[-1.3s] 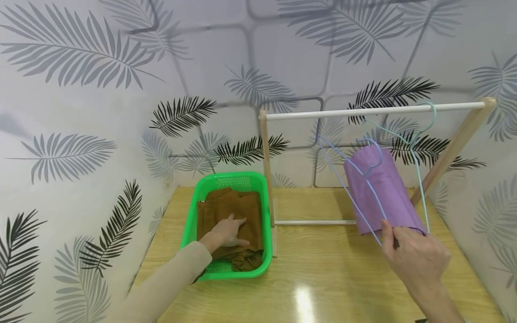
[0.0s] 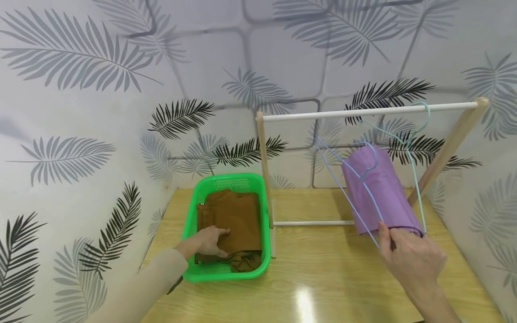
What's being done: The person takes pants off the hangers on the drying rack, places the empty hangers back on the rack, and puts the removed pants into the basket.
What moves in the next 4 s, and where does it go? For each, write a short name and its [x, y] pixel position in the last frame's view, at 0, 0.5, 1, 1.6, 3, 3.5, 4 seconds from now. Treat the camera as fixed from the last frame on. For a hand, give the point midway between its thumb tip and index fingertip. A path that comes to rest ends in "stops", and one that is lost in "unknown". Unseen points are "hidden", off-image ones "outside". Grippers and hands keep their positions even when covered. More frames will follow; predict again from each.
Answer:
blue wire hanger: [353, 184] [353, 184] [352, 184] [352, 184] [352, 181] [351, 178] [346, 169]
left hand: [233, 236] [233, 237] [239, 225] [253, 205] [265, 185] stops
right hand: [382, 233] [381, 234] [381, 233] [381, 233] [378, 230] [375, 226] [371, 219]

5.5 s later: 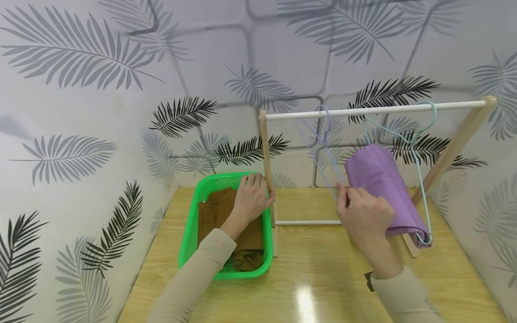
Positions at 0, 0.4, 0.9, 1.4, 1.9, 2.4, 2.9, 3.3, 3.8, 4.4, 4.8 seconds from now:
blue wire hanger: [322, 154] [316, 160] [312, 164] [315, 168] stops
folded purple pants: [383, 190] [383, 190] [383, 190] [383, 190] [383, 190] [383, 190] [383, 190] [377, 190] [378, 194] [379, 194] [375, 198]
right hand: [341, 193] [336, 194] [341, 191] [371, 183] [406, 175] [405, 180] [406, 183] [411, 184] [417, 186] [423, 183] [424, 187]

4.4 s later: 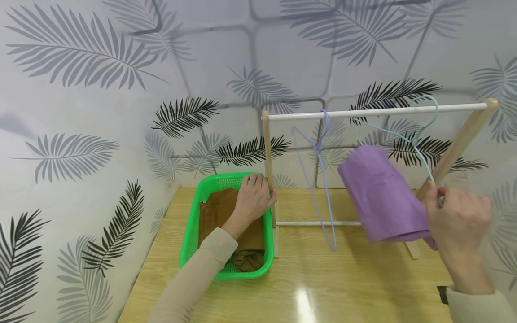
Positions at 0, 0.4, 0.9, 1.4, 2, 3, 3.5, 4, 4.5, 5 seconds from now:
mint green wire hanger: [408, 161] [408, 163] [409, 167] [402, 178] [393, 193] [392, 202] [393, 205] [381, 210] [373, 210] [370, 211]
folded purple pants: [382, 196] [378, 200] [381, 204] [376, 215] [370, 224] [370, 235] [369, 240] [362, 243] [353, 242] [350, 242]
left hand: [269, 184] [269, 185] [269, 184] [268, 184] [268, 184] [272, 204] [294, 222] [311, 223] [321, 222] [327, 219]
right hand: [425, 185] [426, 189] [427, 198] [420, 211] [408, 225] [406, 237] [402, 243] [392, 247] [382, 248] [379, 248]

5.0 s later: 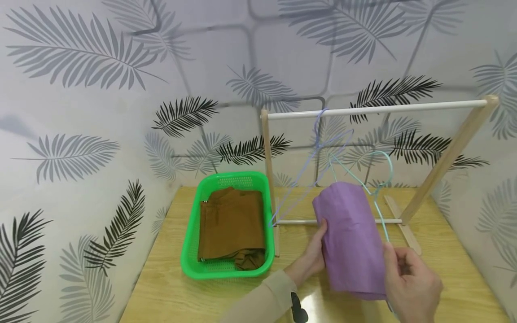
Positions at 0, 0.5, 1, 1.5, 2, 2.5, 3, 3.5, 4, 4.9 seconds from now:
mint green wire hanger: [370, 209] [374, 209] [378, 214] [376, 215] [370, 218] [367, 223] [376, 220] [385, 215] stops
folded purple pants: [351, 240] [351, 241] [353, 245] [350, 243] [348, 239] [348, 237] [349, 242] [351, 248] [348, 254] [335, 255]
left hand: [328, 217] [331, 222] [332, 225] [330, 222] [329, 221] [328, 220] [323, 224] [320, 225] [317, 229] [306, 232]
right hand: [379, 246] [381, 245] [384, 249] [384, 253] [379, 252] [381, 255] [391, 252] [396, 248] [398, 245] [398, 244]

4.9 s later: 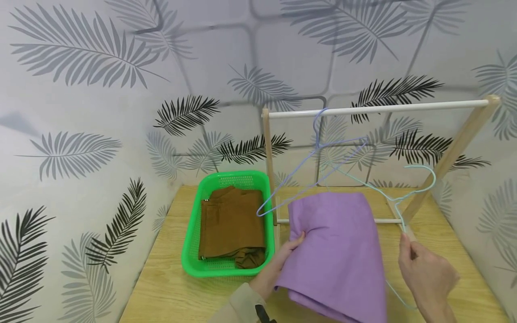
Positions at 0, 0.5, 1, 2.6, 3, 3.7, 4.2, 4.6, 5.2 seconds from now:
mint green wire hanger: [386, 216] [389, 217] [395, 217] [399, 216] [400, 217] stops
folded purple pants: [335, 255] [315, 253] [302, 253] hidden [244, 244] [229, 242] [216, 242] [216, 230] [216, 211]
left hand: [307, 231] [303, 227] [292, 232] unknown
right hand: [398, 244] [403, 245] [405, 246] [409, 246] [410, 246] [414, 247] stops

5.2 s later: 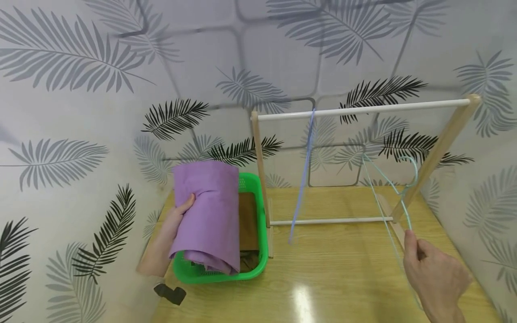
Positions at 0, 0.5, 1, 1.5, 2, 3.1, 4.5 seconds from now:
mint green wire hanger: [393, 215] [388, 214] [384, 213] [382, 214] [382, 213] [385, 214] [388, 214]
folded purple pants: [208, 215] [221, 210] [229, 211] [236, 205] [232, 212] [227, 219] [227, 220]
left hand: [204, 195] [215, 191] [224, 192] [227, 187] [224, 195] [214, 208] [210, 205]
right hand: [404, 245] [401, 244] [400, 242] [398, 236] stops

